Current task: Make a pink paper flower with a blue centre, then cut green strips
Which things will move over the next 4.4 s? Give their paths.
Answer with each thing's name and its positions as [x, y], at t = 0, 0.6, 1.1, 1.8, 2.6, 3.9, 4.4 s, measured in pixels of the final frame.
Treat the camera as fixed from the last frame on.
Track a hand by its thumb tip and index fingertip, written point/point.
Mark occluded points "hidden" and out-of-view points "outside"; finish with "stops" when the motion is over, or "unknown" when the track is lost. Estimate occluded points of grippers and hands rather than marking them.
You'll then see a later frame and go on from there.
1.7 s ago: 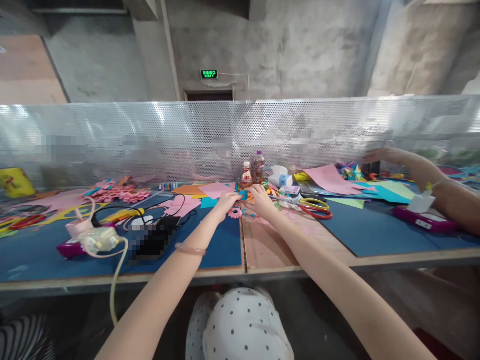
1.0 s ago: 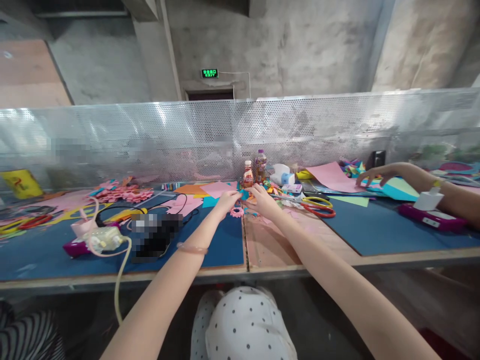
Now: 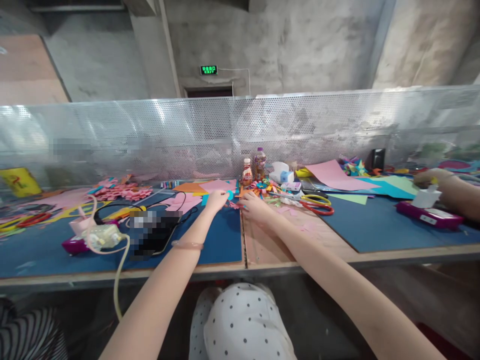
pink paper flower: [235, 205] [242, 201] [241, 202] [241, 201] [240, 198] [243, 195] [245, 196]
blue paper circle: [231, 195] [234, 190] [235, 190] [235, 190] [235, 188] [237, 186] [240, 188]
left hand: [229, 195]/[231, 198] [235, 190]/[236, 192] [235, 189]/[236, 191] [235, 189]/[236, 190] [234, 188]/[236, 190] [236, 187]/[238, 187] [239, 187]/[240, 187]
right hand: [242, 208]/[237, 206] [243, 197]/[246, 200] [246, 197]/[243, 198] [247, 197]/[243, 197] [247, 198]/[241, 198] [249, 193]/[244, 186] [248, 193]/[244, 189]

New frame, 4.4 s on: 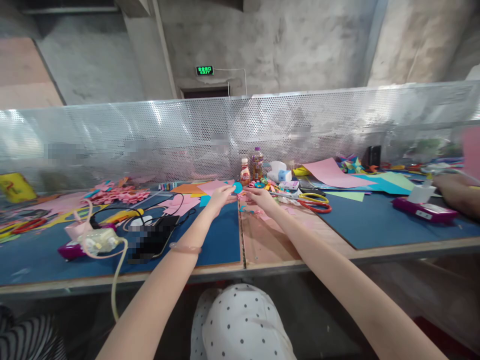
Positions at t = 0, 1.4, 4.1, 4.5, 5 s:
pink paper flower: [243, 196] [241, 199] [237, 218] stops
blue paper circle: [238, 188] [240, 193] [237, 215] stops
yellow hot glue gun: [122, 216] [122, 216] hidden [188, 209] [206, 210]
right hand: [246, 193]/[242, 189] [244, 193]/[241, 186] [238, 209]/[238, 212] [240, 201]/[243, 203] [239, 205]/[242, 205]

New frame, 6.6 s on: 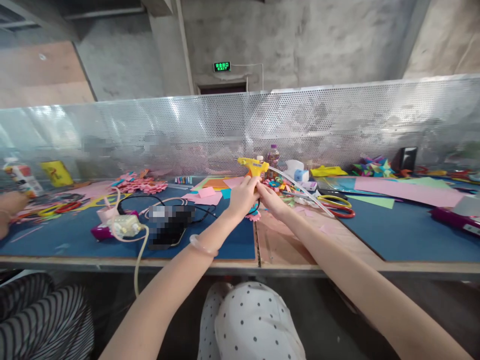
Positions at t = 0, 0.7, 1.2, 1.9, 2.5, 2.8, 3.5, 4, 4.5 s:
pink paper flower: [253, 216] [253, 216] [253, 216] [253, 216] [250, 214] [248, 212] [236, 197] stops
blue paper circle: [254, 209] [254, 209] [254, 209] [254, 209] [251, 210] [249, 211] [236, 196] stops
yellow hot glue gun: [253, 166] [284, 175] [279, 175] [269, 174] [276, 180] [273, 176] [257, 188] [254, 191] [253, 193]
right hand: [256, 183]/[247, 184] [277, 178]/[270, 183] [272, 178]/[269, 189] [263, 182]/[264, 189] [270, 180]/[268, 182] [267, 184]/[265, 183] [251, 197]/[254, 200] [249, 201]/[252, 204] [251, 204]/[255, 207]

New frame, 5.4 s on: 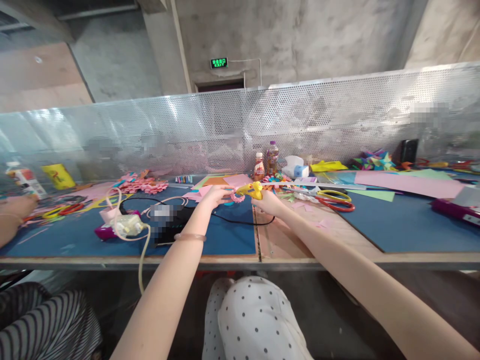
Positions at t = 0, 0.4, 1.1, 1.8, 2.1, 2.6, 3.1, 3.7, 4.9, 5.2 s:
pink paper flower: [238, 196] [238, 197] [237, 195] [236, 193] [235, 193] [235, 191] stops
left hand: [236, 194]/[236, 189] [235, 194]/[236, 189] [234, 192]/[235, 187] [234, 192]/[234, 186] [233, 192]/[233, 186] [232, 189]/[233, 184] stops

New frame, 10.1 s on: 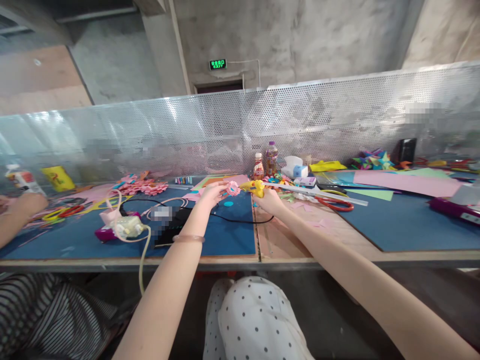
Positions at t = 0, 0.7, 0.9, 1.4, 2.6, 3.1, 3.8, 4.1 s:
pink paper flower: [233, 188] [233, 188] [234, 188] [234, 189] [237, 198] stops
blue paper circle: [233, 188] [233, 188] [234, 188] [234, 189] [238, 197] stops
yellow hot glue gun: [256, 187] [256, 187] [256, 187] [256, 187] [258, 186] [269, 180] [259, 179] [194, 158]
left hand: [231, 186]/[230, 182] [231, 187]/[231, 182] [231, 187]/[231, 182] [231, 187]/[231, 181] [235, 194]/[233, 191] [238, 190]/[240, 190] [258, 188]/[261, 189] [194, 159]/[198, 161]
right hand: [255, 197]/[255, 198] [255, 197]/[255, 199] [255, 196]/[255, 198] [255, 197]/[256, 197] [254, 195]/[255, 197] [260, 185]/[261, 192] [261, 176]/[258, 192] [261, 179]/[260, 193]

